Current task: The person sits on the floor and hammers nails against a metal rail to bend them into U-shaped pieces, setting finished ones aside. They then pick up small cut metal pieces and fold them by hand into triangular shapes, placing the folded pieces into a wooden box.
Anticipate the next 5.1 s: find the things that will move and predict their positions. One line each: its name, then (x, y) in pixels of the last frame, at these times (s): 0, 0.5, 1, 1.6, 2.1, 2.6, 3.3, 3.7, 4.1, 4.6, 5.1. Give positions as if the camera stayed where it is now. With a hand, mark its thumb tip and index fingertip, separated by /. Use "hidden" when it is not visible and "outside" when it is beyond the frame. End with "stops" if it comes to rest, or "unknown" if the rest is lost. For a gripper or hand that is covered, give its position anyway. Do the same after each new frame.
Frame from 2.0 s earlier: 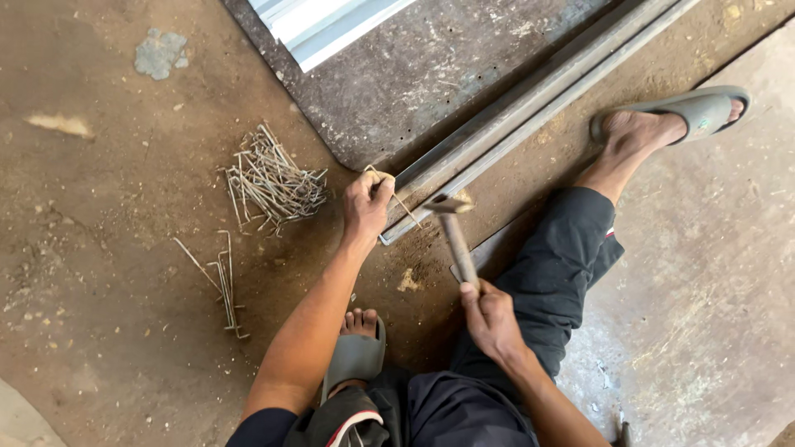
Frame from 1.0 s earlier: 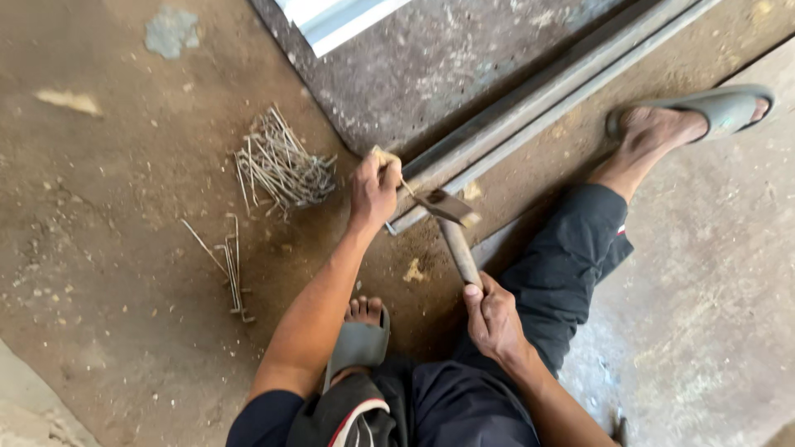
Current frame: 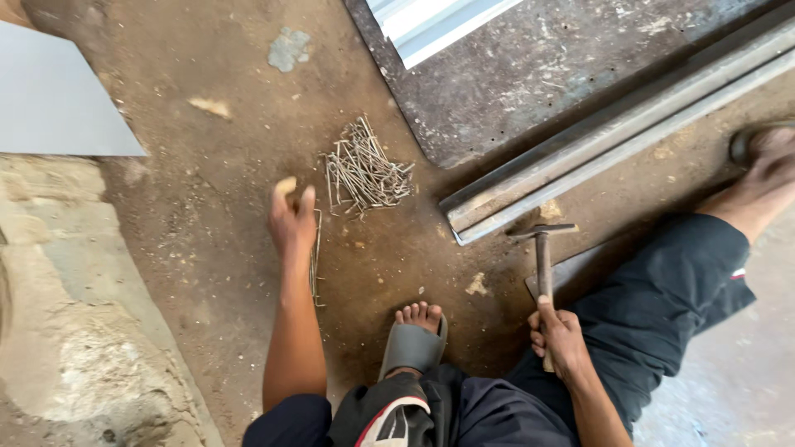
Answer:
wooden-handled hammer: (544, 267) (542, 266) (542, 263) (560, 280) (548, 256) (543, 249) (527, 248) (528, 256) (553, 265) (539, 261) (538, 259)
bent metal nail: hidden hidden (313, 276) (481, 203) (483, 199) (484, 196) (476, 187) (476, 192) (405, 184) hidden hidden
bent metal nail: (336, 253) (336, 253) (336, 253) (336, 253) (336, 253) (336, 253) (336, 253) (336, 253) (336, 253) (334, 244) (311, 250)
left hand: (311, 190)/(293, 182) (316, 246)/(308, 250) (309, 255)/(288, 244) (473, 183)/(477, 178) (475, 175)/(477, 177) (475, 170)/(476, 175) (467, 169)/(470, 171) (467, 173)/(470, 173) (389, 154)/(394, 151) (338, 246)/(331, 236) (329, 245)/(317, 232)
right hand: (541, 297)/(535, 326) (533, 295)/(530, 320) (529, 292)/(529, 317) (538, 316)/(545, 332) (544, 295)/(547, 311) (542, 290)/(543, 309) (539, 293)/(546, 315) (540, 290)/(546, 307) (559, 305)/(544, 333) (540, 292)/(532, 323) (538, 286)/(531, 317)

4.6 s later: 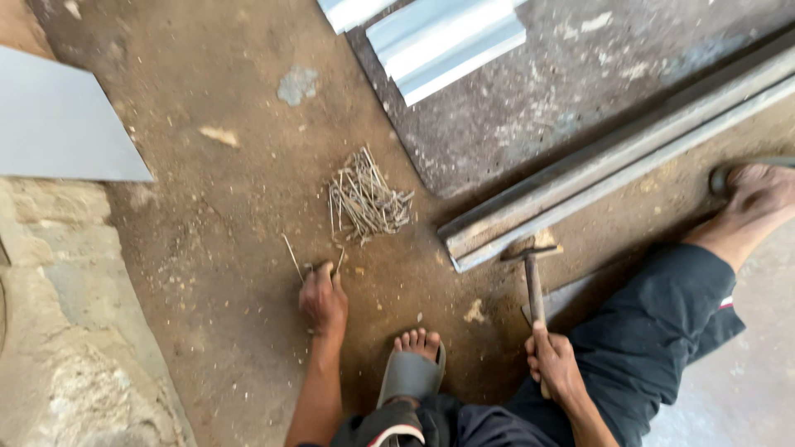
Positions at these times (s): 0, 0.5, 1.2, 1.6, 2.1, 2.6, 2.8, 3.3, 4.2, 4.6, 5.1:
wooden-handled hammer: (535, 291) (534, 288) (542, 298) (560, 291) (558, 290) (541, 294) (527, 276) (525, 277) (542, 297) (542, 294) (556, 311)
bent metal nail: (337, 269) (316, 270) (481, 228) (481, 226) (481, 228) (476, 223) (477, 222) (474, 219) hidden hidden hidden
bent metal nail: (293, 258) (293, 258) (293, 258) (293, 258) (293, 258) (293, 258) (293, 258) (293, 258) (294, 257) (302, 248) (477, 227)
left hand: (337, 273)/(330, 263) (328, 271)/(317, 258) (477, 215)/(478, 210) (479, 212)/(480, 211) (475, 208)/(476, 211) (472, 204)/(470, 208) (472, 206)/(470, 209) (467, 210)/(468, 211) (298, 249)/(287, 253) (308, 242)/(290, 231) (470, 208)/(470, 210)
right hand: (537, 322)/(529, 353) (535, 315)/(528, 347) (541, 349)/(543, 364) (558, 337)/(554, 353) (556, 326)/(548, 349) (544, 329)/(542, 331) (536, 320)/(541, 335) (538, 318)/(544, 343) (539, 318)/(535, 349) (534, 311)/(533, 341) (539, 343)/(545, 357)

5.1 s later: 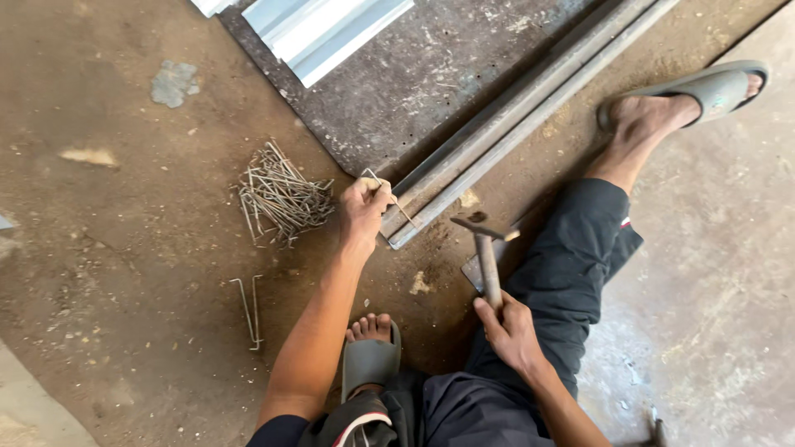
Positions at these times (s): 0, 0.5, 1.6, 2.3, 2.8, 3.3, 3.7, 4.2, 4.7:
wooden-handled hammer: (487, 264) (465, 248) (462, 261) (479, 249) (473, 254) (471, 253) (483, 265) (480, 249) (475, 252)
bent metal nail: (394, 200) (399, 203) (396, 197) (297, 194) hidden hidden hidden hidden hidden
bent metal nail: (256, 308) (256, 308) (256, 308) (256, 308) (250, 289) (283, 263) (403, 204) stops
left hand: (389, 183)/(389, 185) (396, 188)/(395, 193) (391, 181)/(389, 188) (296, 179)/(298, 176) (252, 292)/(240, 299) (280, 260)/(265, 244) (395, 190)/(398, 189) (394, 187)/(398, 189) (391, 181)/(393, 184)
right hand: (478, 298)/(486, 309) (471, 284)/(478, 296) (470, 285)/(473, 287) (488, 288)/(481, 316) (471, 281)/(475, 307) (467, 283)/(474, 308) (479, 298)/(482, 314) (490, 290)/(490, 295) (482, 287)/(483, 302)

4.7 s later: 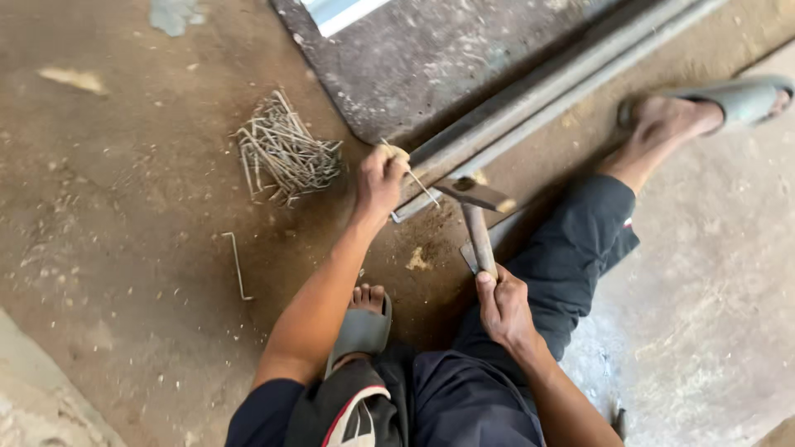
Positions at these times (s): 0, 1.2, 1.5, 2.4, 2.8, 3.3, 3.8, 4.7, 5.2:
wooden-handled hammer: (478, 236) (472, 235) (470, 236) (486, 241) (457, 243) (463, 245) (450, 228) (496, 219) (659, 398)
bent metal nail: (237, 266) (237, 266) (226, 252) (417, 180) (418, 179) (404, 180) (406, 174) (408, 178) hidden
left hand: (403, 151)/(404, 155) (281, 137)/(273, 133) (229, 232)/(215, 236) (399, 154)/(403, 155) (408, 157)/(410, 160) (411, 152)/(410, 158) (404, 149)/(402, 155) (387, 167)/(388, 168) unknown
right hand: (480, 271)/(479, 286) (478, 265)/(468, 295) (471, 261)/(464, 291) (477, 274)/(473, 288) (463, 274)/(468, 287) (469, 277)/(476, 285) (466, 267)/(471, 280) (488, 266)/(490, 292) (615, 401)/(607, 419)

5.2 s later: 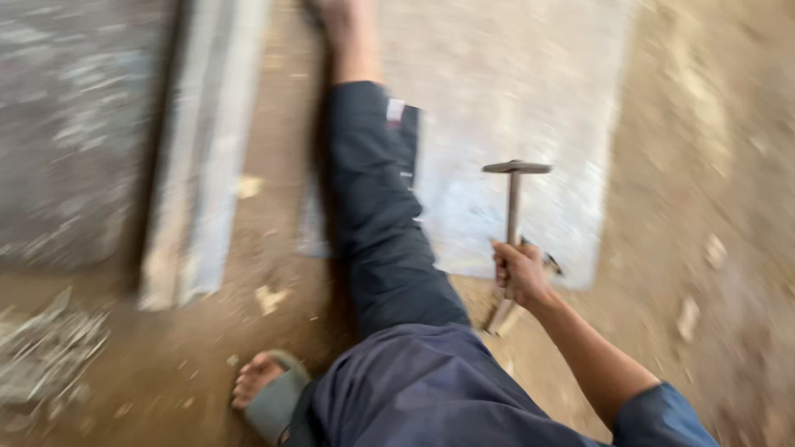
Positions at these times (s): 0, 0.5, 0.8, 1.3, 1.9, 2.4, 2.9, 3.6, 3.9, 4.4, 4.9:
wooden-handled hammer: (513, 211) (576, 332) (588, 371) (530, 408) hidden hidden hidden hidden hidden hidden hidden
bunch of bent metal nails: (43, 354) (43, 354) (43, 354) (43, 354) (43, 354) (43, 354) (43, 354) (43, 354) (43, 354) (37, 355) outside
right hand: (492, 241)/(497, 259) (559, 322)/(559, 329) (581, 355)/(575, 359) (501, 382)/(510, 393) (273, 153)/(290, 161) (345, 289)/(337, 285) (246, 290)/(263, 282) (136, 204)/(171, 199) (141, 201)/(173, 195) (130, 198)/(168, 197) (131, 197)/(166, 193)

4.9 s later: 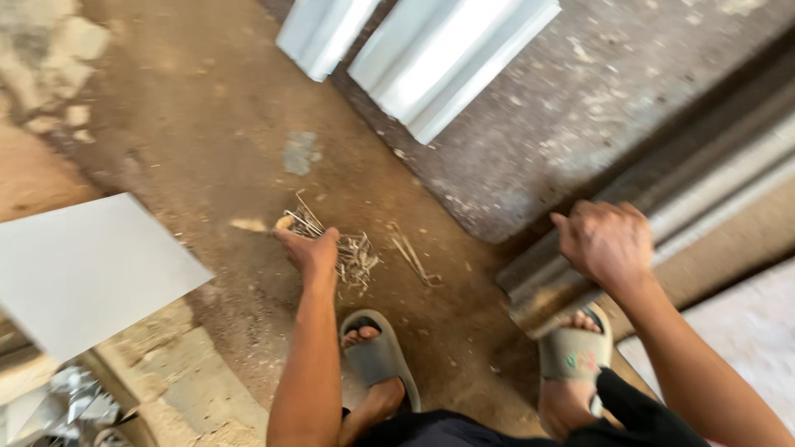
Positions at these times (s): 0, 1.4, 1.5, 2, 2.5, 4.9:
bunch of bent metal nails: (330, 247) (200, 176) stops
small bunch of a few bent nails: (411, 257) (411, 257) (409, 253) (369, 231) (416, 247) hidden
left hand: (333, 232)/(289, 217) (424, 260)/(398, 275) (422, 260)/(403, 270) (383, 237)/(377, 241) (419, 268)/(411, 271) (110, 368)/(72, 368)

